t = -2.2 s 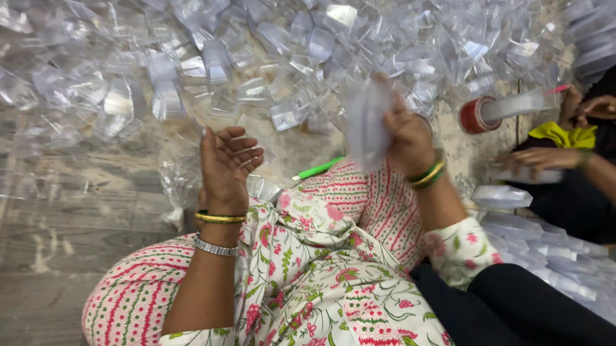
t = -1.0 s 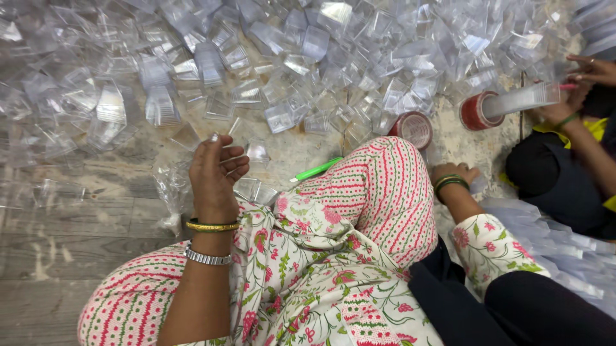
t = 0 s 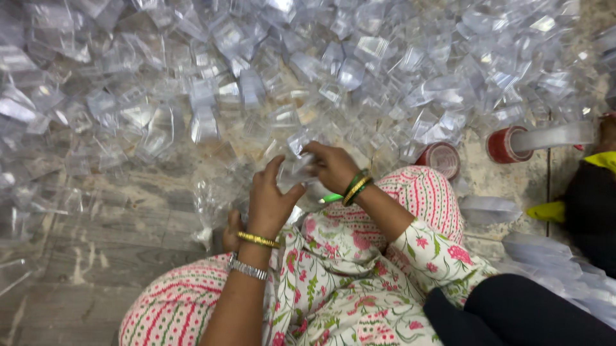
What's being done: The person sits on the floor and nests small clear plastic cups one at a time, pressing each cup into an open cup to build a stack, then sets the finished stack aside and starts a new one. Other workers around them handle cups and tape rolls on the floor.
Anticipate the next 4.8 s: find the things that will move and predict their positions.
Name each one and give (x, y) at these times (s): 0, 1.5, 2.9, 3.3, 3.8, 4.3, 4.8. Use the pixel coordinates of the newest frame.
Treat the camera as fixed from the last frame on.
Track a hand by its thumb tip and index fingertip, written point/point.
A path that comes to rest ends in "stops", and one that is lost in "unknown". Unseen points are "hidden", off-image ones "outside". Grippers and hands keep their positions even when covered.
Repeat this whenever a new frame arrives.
stack of clear plastic cups: (294, 173) (283, 164) (283, 168) (282, 176) (279, 177) (286, 175) (298, 174)
left hand: (298, 185)/(280, 157) (289, 173)/(271, 166) (293, 161)/(274, 147) (282, 155)/(268, 149) (274, 150)/(270, 158) (291, 169)/(278, 166) (311, 180)/(302, 154)
right hand: (311, 167)/(302, 156) (291, 146)/(292, 131) (342, 168)/(342, 160) (325, 153)/(324, 149) (329, 148)/(330, 149) (297, 158)/(303, 148) (324, 164)/(315, 160)

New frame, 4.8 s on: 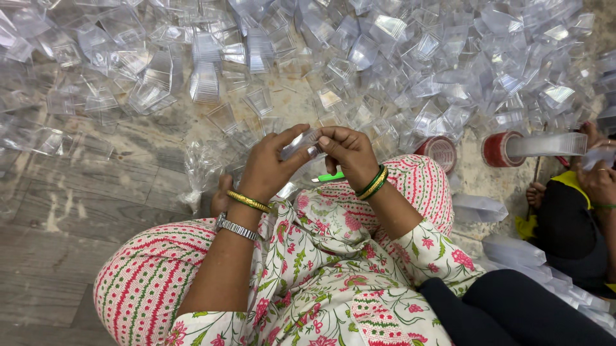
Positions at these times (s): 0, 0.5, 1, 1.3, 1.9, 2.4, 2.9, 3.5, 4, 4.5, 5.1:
stack of clear plastic cups: (296, 147) (299, 145) (271, 136) (267, 134) (268, 133) (277, 144) (293, 145) (274, 142) (276, 143) (279, 146) (286, 159)
clear plastic cup: (328, 99) (328, 99) (328, 99) (328, 99) (328, 99) (328, 99) (328, 99) (328, 99) (331, 117) (302, 128) hidden
left hand: (310, 154)/(304, 126) (307, 152)/(304, 125) (277, 115)/(256, 111) (269, 113)/(256, 108) (274, 116)/(259, 113) (282, 119)/(267, 120) (304, 139)/(291, 120) (281, 126)/(265, 117) (283, 128)/(267, 119) (284, 132)/(268, 121) (294, 145)/(285, 124)
right hand: (324, 140)/(315, 136) (331, 134)/(323, 132) (324, 142)/(322, 137) (319, 136)/(317, 128) (360, 110)/(354, 99) (313, 151)/(310, 139) (327, 127)/(316, 122) (334, 113)/(333, 112) (338, 116)/(341, 113) (311, 117)/(312, 118) (330, 108)/(323, 107)

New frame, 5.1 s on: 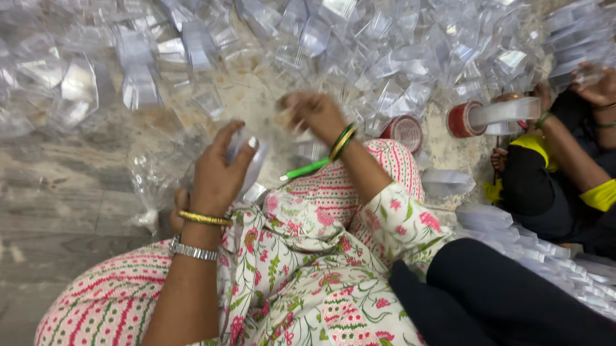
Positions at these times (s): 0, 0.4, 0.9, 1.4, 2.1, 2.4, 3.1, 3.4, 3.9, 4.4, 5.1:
stack of clear plastic cups: (246, 160) (233, 153) (248, 174) (259, 156) (254, 146) (285, 135) (374, 126) (438, 143) (437, 159) (332, 156) (317, 161)
left hand: (253, 144)/(240, 122) (238, 133)/(222, 113) (263, 156)/(247, 138) (248, 132)/(253, 116) (232, 123)/(237, 102) (219, 118)/(254, 109) (187, 121)/(215, 119) (199, 125)/(215, 124) (192, 132)/(205, 129) (281, 163)/(291, 168) (266, 145)/(284, 153)
right hand: (288, 99)/(280, 98) (320, 105)/(321, 96) (307, 128)/(304, 112) (289, 112)/(276, 97) (278, 126)/(270, 95) (304, 99)/(290, 78) (412, 94)/(371, 75) (487, 112)/(439, 81) (484, 124)/(432, 97) (363, 120)/(319, 102) (336, 120)/(290, 110)

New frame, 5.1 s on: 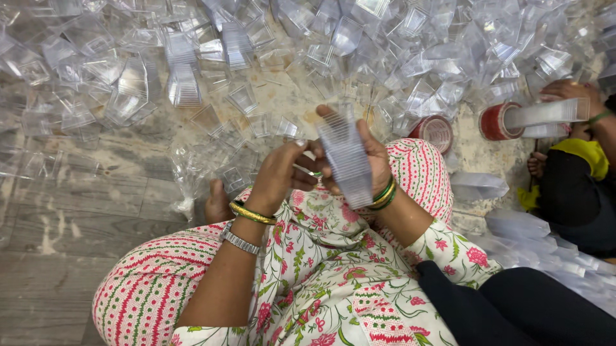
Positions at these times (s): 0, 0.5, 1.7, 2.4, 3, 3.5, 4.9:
stack of clear plastic cups: (346, 160) (437, 130) (463, 197) hidden hidden hidden hidden
red tape roll: (431, 134) (431, 134) (431, 134) (431, 134) (410, 99) (403, 100) (403, 100)
left hand: (297, 142)/(313, 150) (271, 134)/(284, 137) (264, 145)/(262, 143) (280, 150)/(272, 144) (284, 149)/(275, 144) (281, 140)/(274, 136) (251, 123)/(240, 113)
right hand: (366, 120)/(321, 109) (457, 118)/(447, 83) (422, 191)/(428, 168) (435, 175)/(447, 170) (405, 101)/(443, 88) (344, 7)/outside (321, 84)/(314, 65)

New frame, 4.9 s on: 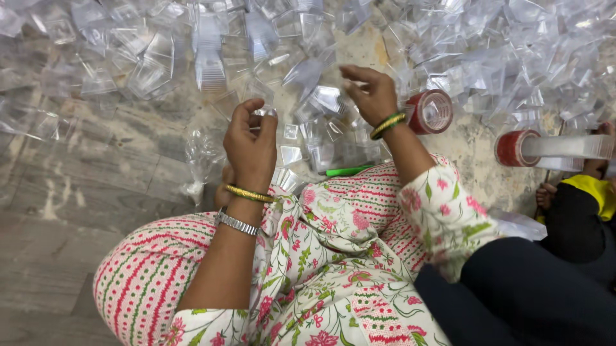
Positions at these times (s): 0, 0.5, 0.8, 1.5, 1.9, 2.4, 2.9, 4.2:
stack of clear plastic cups: (264, 120) (268, 124) (289, 141) (274, 126) (272, 126) (270, 126) (269, 125) (279, 127)
left hand: (271, 115)/(261, 103) (279, 115)/(270, 109) (300, 135)/(292, 126) (289, 112)/(275, 114) (280, 107)/(272, 115) (282, 106)/(270, 114) (282, 107)/(269, 113) (290, 113)/(275, 119)
right hand: (345, 85)/(341, 66) (340, 123)/(332, 114) (327, 158)/(326, 148) (327, 117)/(319, 114) (316, 113)/(311, 106) (326, 112)/(319, 108) (327, 142)/(334, 141) (322, 102)/(320, 91)

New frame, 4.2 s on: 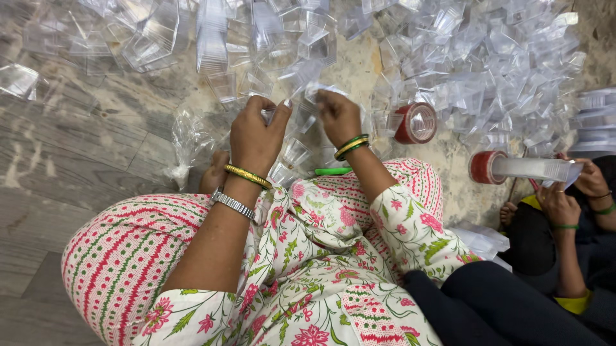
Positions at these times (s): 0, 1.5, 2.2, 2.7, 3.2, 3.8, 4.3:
stack of clear plastic cups: (274, 117) (273, 117) (287, 141) (284, 140) (302, 136) stops
short stack of clear plastic cups: (322, 93) (322, 93) (330, 89) (316, 111) (324, 125) hidden hidden
left hand: (287, 104)/(271, 110) (288, 101)/(275, 103) (300, 131)/(287, 125) (301, 132)/(286, 106) (311, 136)/(311, 111) (314, 135)/(313, 102) (312, 132)/(314, 108)
right hand: (317, 101)/(316, 90) (325, 126)/(331, 121) (340, 86)/(342, 81) (324, 118)/(324, 108) (333, 127)/(329, 120) (334, 128)/(324, 121) (341, 122)/(331, 117)

